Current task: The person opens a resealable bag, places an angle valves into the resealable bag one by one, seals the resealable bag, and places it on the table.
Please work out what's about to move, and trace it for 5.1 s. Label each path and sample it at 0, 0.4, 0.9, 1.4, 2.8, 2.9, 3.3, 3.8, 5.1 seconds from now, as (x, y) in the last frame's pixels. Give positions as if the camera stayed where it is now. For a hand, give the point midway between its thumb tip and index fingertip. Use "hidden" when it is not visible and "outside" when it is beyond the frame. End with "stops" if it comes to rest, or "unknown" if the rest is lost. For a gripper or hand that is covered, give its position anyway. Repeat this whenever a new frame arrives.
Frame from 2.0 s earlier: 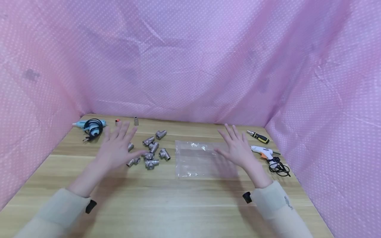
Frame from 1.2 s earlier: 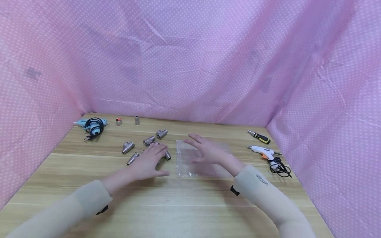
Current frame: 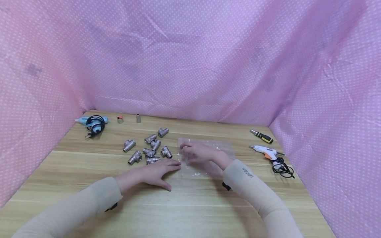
clear resealable plastic bag: (204, 161) (205, 162) (205, 165) (206, 167) (209, 168) (210, 168) (209, 168) (205, 166) (199, 159)
left hand: (174, 179) (176, 179) (175, 174) (177, 167) (184, 157) (185, 155) (187, 155) (186, 154) (156, 154)
right hand: (183, 161) (189, 159) (194, 157) (205, 155) (203, 155) (201, 153) (196, 154) (198, 152) (191, 145)

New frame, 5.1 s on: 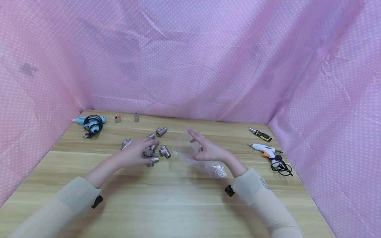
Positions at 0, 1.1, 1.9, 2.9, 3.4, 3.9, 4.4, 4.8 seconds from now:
silver angle valve: (152, 161) (154, 163) (154, 168) (178, 143) (182, 147) (197, 164) stops
left hand: (154, 153) (148, 162) (149, 169) (171, 144) (180, 147) (180, 147) (165, 143) (161, 148)

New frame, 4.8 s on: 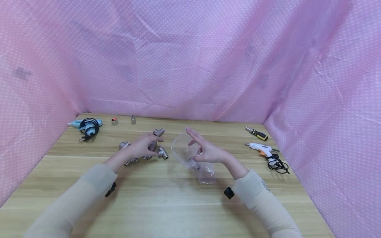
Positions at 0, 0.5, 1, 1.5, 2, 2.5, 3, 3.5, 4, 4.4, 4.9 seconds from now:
silver angle valve: (163, 154) (162, 155) (158, 150) (156, 142) (167, 138) (176, 143) (179, 151) (186, 162) stops
left hand: (158, 149) (158, 154) (154, 149) (153, 142) (164, 137) (177, 145) (181, 151) (176, 146) (153, 143) (133, 151) (128, 160)

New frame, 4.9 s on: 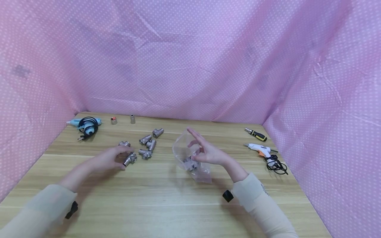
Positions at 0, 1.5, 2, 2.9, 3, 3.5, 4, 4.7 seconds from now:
silver angle valve: (130, 159) (150, 138) (169, 138) (179, 145) (180, 146) (184, 160) stops
left hand: (127, 160) (146, 139) (166, 139) (179, 146) (179, 147) (176, 146) (156, 135) (123, 143)

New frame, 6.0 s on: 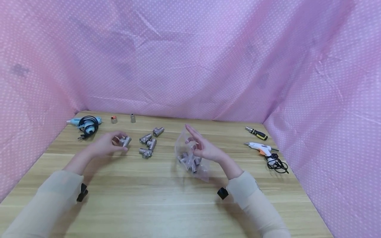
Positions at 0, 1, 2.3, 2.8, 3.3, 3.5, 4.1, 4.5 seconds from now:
silver angle valve: (125, 141) (151, 130) (178, 147) (184, 161) hidden hidden hidden hidden
left hand: (123, 144) (151, 132) (174, 143) (165, 137) (145, 143) (142, 147) (143, 155) (142, 155)

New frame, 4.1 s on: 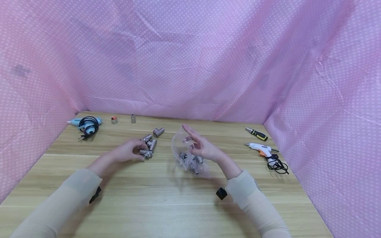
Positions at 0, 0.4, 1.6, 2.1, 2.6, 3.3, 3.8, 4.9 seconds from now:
silver angle valve: (146, 154) (146, 154) (155, 141) (170, 142) (178, 147) (178, 163) stops
left hand: (143, 156) (143, 155) (149, 142) (165, 141) (175, 147) (169, 146) (153, 141) (150, 146)

